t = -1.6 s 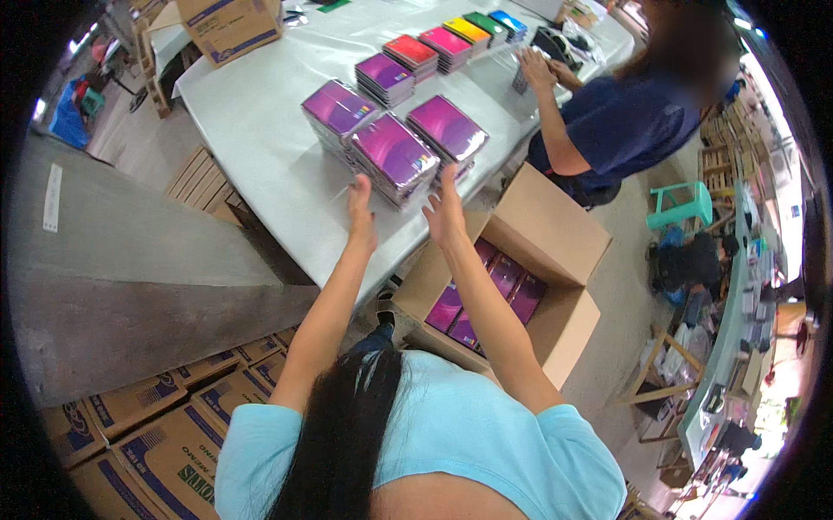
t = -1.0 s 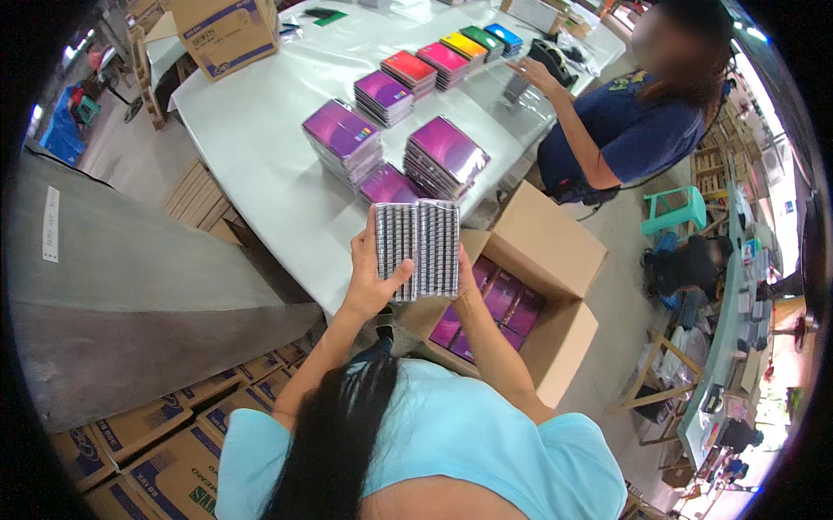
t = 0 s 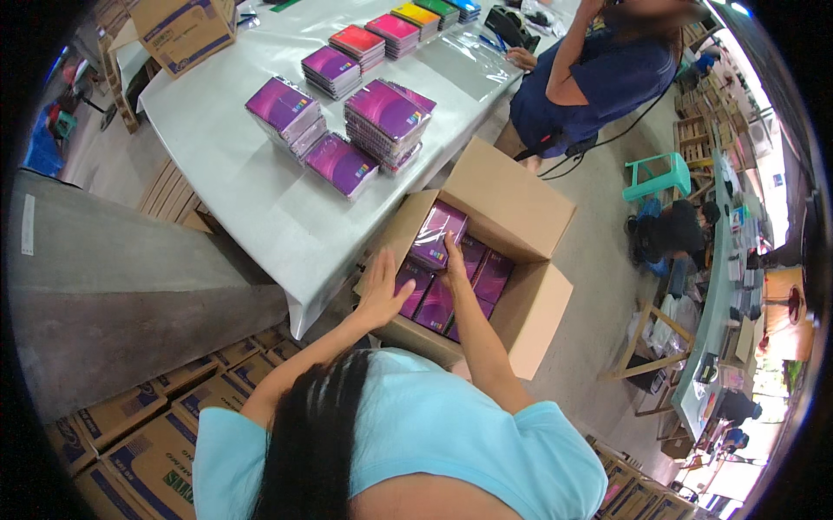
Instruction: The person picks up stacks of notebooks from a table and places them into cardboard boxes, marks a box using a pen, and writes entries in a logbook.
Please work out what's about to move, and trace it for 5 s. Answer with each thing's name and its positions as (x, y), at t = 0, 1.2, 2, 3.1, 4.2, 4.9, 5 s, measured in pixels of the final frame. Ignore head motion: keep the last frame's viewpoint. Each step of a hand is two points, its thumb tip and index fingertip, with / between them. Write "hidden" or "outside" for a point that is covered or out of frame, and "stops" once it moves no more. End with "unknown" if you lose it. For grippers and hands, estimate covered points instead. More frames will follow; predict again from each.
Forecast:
thick stack of purple notebooks: (387, 118) (456, 212) (473, 252) stops
thick stack of purple notebooks: (284, 110) (284, 110) (284, 110) (376, 149) (414, 290) stops
wrapped pack of purple notebooks: (341, 162) (341, 162) (341, 162) (341, 162) (341, 162) (320, 200) (328, 207)
wrapped pack of purple notebooks: hidden hidden hidden (292, 136) (292, 136) (310, 138) (325, 143)
left hand: (421, 287)/(393, 248) (465, 246)/(410, 172) (411, 286)/(386, 253) (302, 172)/(312, 120) (397, 286)/(382, 269) (319, 139)/(295, 136) (329, 145)/(304, 134)
right hand: (454, 237)/(447, 237) (486, 232)/(475, 212) (476, 253)/(479, 252) (425, 158)/(396, 143) (422, 284)/(422, 289) (325, 230)/(340, 172) (327, 239)/(347, 183)

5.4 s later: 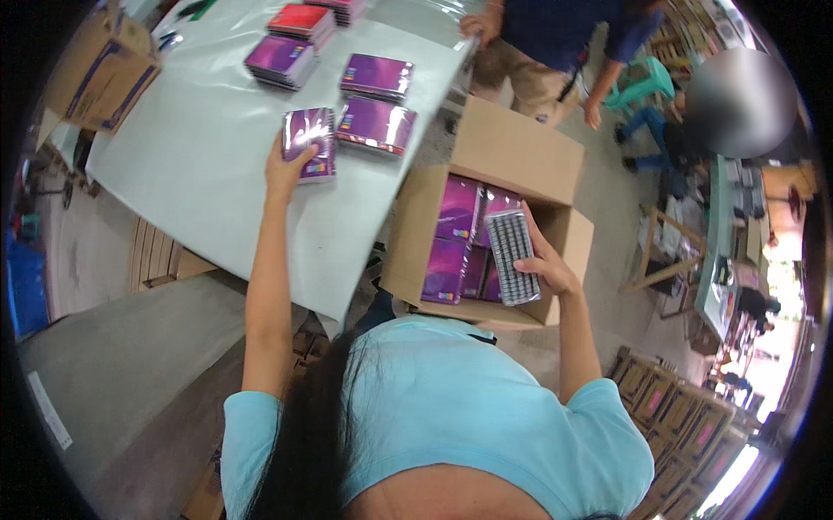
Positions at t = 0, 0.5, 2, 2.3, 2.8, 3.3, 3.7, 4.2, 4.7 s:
wrapped pack of purple notebooks: (513, 256) (472, 274) hidden hidden hidden hidden hidden hidden hidden
wrapped pack of purple notebooks: (310, 144) (383, 246) (485, 289) stops
wrapped pack of purple notebooks: (376, 125) (376, 125) (346, 189) (337, 234) (401, 262) (407, 275) (492, 281) (543, 232) (538, 259)
wrapped pack of purple notebooks: (377, 77) (377, 77) (381, 77) (528, 223) (531, 232) (527, 233) (527, 233) hidden hidden
left hand: (320, 147)/(298, 128) (382, 253)/(376, 234) (321, 188)/(333, 172) (309, 214)/(347, 201) (357, 238)/(396, 229) (365, 252)/(403, 242) (473, 256)/(475, 244) (482, 287)/(489, 232) (432, 272)/(415, 238)
right hand: (514, 266)/(517, 216) (468, 286)/(488, 257) (394, 86)/(394, 68) (533, 227)/(539, 196) (519, 229)/(540, 211) (509, 252)/(509, 248) (533, 286)/(538, 258) (525, 257)/(543, 223) (539, 283)/(563, 264)

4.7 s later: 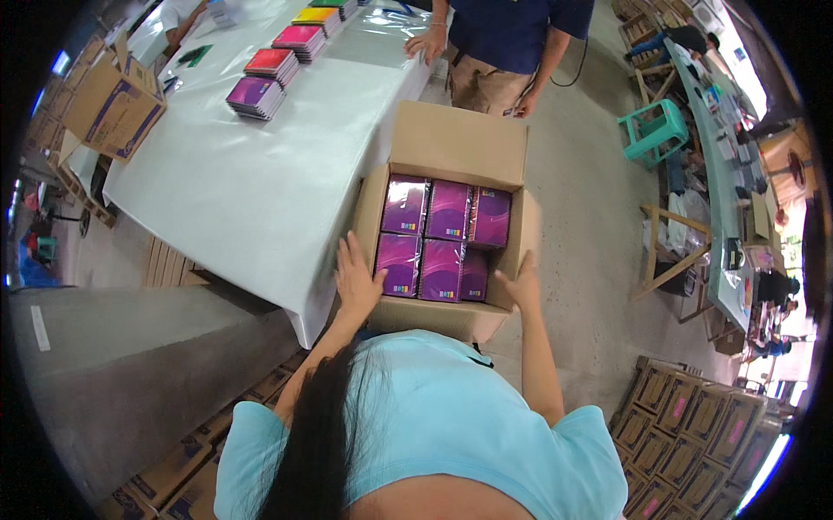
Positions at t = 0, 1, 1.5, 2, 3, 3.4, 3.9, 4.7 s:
open cardboard box: (445, 240) (439, 247) (449, 253) (437, 252) (469, 262) (477, 262) (441, 260) (454, 255)
left hand: (382, 268)/(358, 234) (364, 265)/(360, 245) (483, 290)/(468, 256) (465, 277)/(458, 261) (473, 319)/(468, 311) (421, 306)/(387, 301) (316, 287)/(302, 301) (351, 280)/(335, 283)
right hand: (504, 271)/(528, 248) (492, 298)/(504, 271) (519, 311)/(514, 297) (582, 346)/(581, 343) (598, 330)/(599, 324) (526, 252)/(520, 234) (508, 239)/(500, 229) (506, 233)/(499, 226)

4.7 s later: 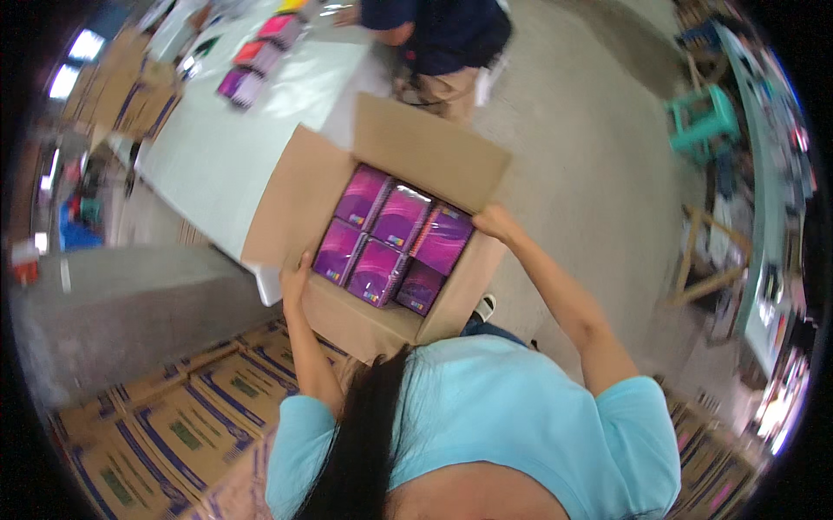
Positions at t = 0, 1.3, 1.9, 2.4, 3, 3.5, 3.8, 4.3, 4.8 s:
open cardboard box: (391, 242) (426, 260) (498, 188) hidden hidden hidden hidden hidden hidden
left hand: (305, 257)/(298, 257) (425, 298)/(420, 287) (581, 253)/(580, 228) (690, 306)/(685, 295) (733, 371)/(734, 367) (762, 381)/(762, 377) (765, 396)/(763, 396) (768, 409)/(767, 408) unknown
right hand: (472, 219)/(469, 211) (590, 367)/(593, 362) (634, 362)/(631, 360) (682, 380)/(679, 379) (689, 401)/(682, 403) (730, 387)/(728, 386) (728, 403)/(724, 404) (731, 409)/(728, 409) (753, 408)/(750, 408)

